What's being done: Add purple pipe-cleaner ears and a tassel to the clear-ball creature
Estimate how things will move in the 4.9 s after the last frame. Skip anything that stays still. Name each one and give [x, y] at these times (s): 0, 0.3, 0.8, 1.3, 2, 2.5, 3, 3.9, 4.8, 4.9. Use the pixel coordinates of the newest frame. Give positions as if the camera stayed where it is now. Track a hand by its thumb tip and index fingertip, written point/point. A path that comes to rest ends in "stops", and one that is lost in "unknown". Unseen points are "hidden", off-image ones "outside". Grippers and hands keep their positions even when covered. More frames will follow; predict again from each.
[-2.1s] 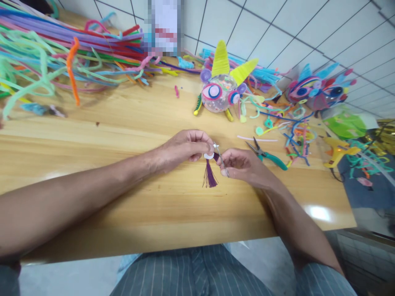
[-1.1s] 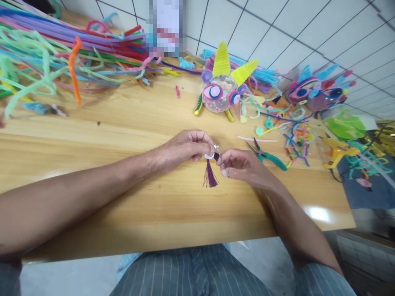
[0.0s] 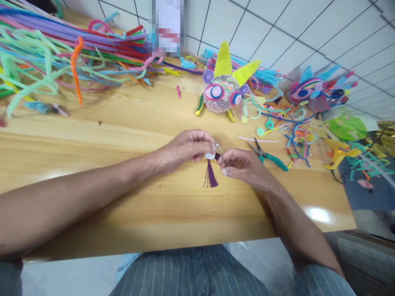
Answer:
tiny white craft piece: [217, 145] [217, 145] [217, 146] [217, 147] [216, 145] [216, 152] stops
left hand: [216, 151]/[215, 149] [216, 150]/[215, 149] [215, 151]/[214, 151] [214, 153]/[214, 152] [213, 152]/[213, 151] [214, 158]/[213, 158] [213, 158]/[213, 159] [212, 159]/[211, 161] [214, 157]/[215, 157] [216, 157]/[215, 156]
right hand: [219, 171]/[219, 166] [218, 172]/[218, 166] [219, 172]/[218, 166] [219, 173]/[219, 166] [219, 172]/[219, 167] [223, 177]/[222, 172] [223, 179]/[222, 172] [222, 180]/[221, 173] [222, 177]/[222, 170] [221, 175]/[222, 170]

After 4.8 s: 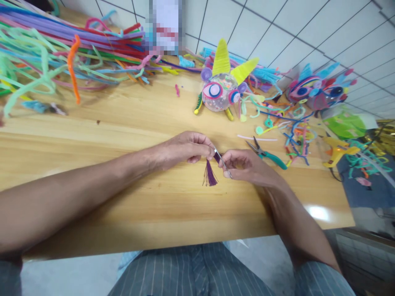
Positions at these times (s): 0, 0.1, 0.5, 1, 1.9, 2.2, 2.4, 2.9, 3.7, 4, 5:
small metal scissors: [222, 162] [222, 161] [221, 158] [221, 159] [221, 158] [221, 158] [221, 157] [222, 157] [223, 156] [227, 149] [235, 142]
left hand: [213, 156]/[213, 155] [214, 156]/[214, 155] [215, 152]/[213, 150] [213, 152]/[212, 152] [213, 152]/[211, 152] [213, 152]/[212, 153] [213, 153]/[213, 152] [215, 153]/[213, 152] [212, 153]/[211, 152] [212, 146]/[213, 148] [222, 147]/[214, 147]
right hand: [220, 176]/[221, 169] [219, 174]/[221, 168] [216, 170]/[218, 166] [217, 172]/[217, 166] [217, 173]/[218, 166] [217, 173]/[217, 166] [217, 172]/[218, 167] [219, 171]/[218, 166] [219, 170]/[219, 165] [220, 161]/[220, 153] [227, 156]/[224, 147]

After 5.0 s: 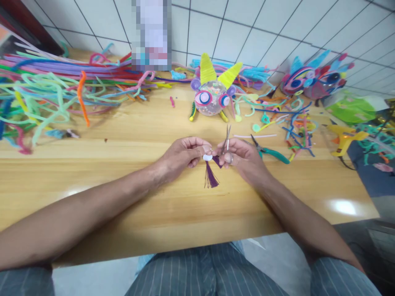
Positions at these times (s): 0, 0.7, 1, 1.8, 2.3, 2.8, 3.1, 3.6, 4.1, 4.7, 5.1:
small metal scissors: [228, 144] [227, 144] [227, 143] [228, 144] [228, 142] [225, 144] [224, 144] [224, 147] [216, 158] stops
left hand: [216, 150]/[209, 150] [216, 157]/[208, 161] [211, 156]/[208, 162] [214, 152]/[208, 152] [214, 153]/[209, 156] [205, 157]/[206, 162] [206, 157]/[210, 158] [207, 149]/[204, 151] [209, 148]/[205, 151] [209, 151]/[208, 153] [208, 151]/[206, 155]
right hand: [221, 158]/[219, 149] [225, 155]/[219, 150] [225, 154]/[219, 148] [222, 156]/[218, 148] [227, 153]/[219, 147] [224, 153]/[217, 150] [223, 155]/[217, 151] [217, 161]/[216, 153] [211, 172]/[211, 164] stops

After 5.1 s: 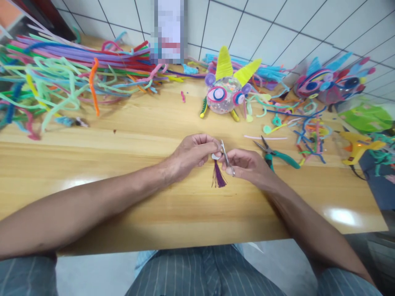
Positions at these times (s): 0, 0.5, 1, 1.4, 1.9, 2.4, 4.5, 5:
small metal scissors: [226, 155] [225, 156] [225, 156] [226, 159] [233, 149] [233, 142] [227, 142] [227, 142]
tiny white craft piece: [222, 147] [221, 147] [221, 147] [221, 148] [220, 143] [218, 143] [217, 125] [216, 119]
yellow hot glue gun: [358, 146] [358, 146] [358, 146] [358, 146] [358, 146] [358, 146] [391, 107] [281, 126]
left hand: [221, 150]/[218, 153] [219, 149]/[218, 153] [218, 150]/[218, 153] [217, 151]/[217, 154] [217, 145]/[217, 148] [221, 145]/[217, 149] [219, 127]/[214, 129] [217, 120]/[214, 124]
right hand: [222, 171]/[222, 166] [222, 171]/[221, 166] [223, 171]/[221, 166] [224, 173]/[222, 167] [228, 162]/[230, 155] [234, 152]/[232, 145] [351, 117]/[342, 118] [268, 140]/[264, 137]

